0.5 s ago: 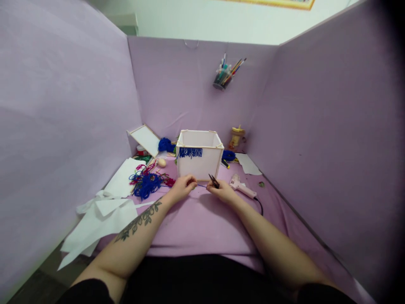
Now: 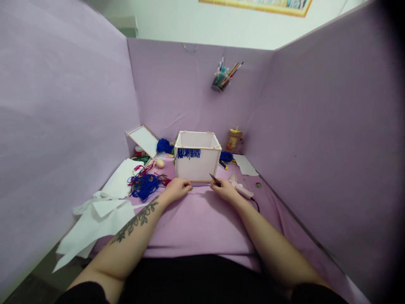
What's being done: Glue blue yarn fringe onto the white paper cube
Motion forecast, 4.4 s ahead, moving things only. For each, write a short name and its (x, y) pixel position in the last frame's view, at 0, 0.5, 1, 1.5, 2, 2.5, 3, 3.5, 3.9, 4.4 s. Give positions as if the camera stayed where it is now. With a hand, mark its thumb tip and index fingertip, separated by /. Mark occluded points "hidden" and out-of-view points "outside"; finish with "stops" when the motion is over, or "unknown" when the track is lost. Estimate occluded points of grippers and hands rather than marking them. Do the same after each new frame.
black thread snips: (212, 186) (212, 189) (203, 191) (210, 203) stops
long blue yarn strand: (191, 185) (191, 186) (191, 190) (183, 209) stops
left hand: (191, 187)/(191, 190) (191, 187)/(191, 190) (192, 189)/(193, 192) (192, 190)/(185, 196) (199, 182)/(199, 193) (200, 184)/(199, 186) (201, 189)/(198, 195) (198, 190)/(197, 193) stops

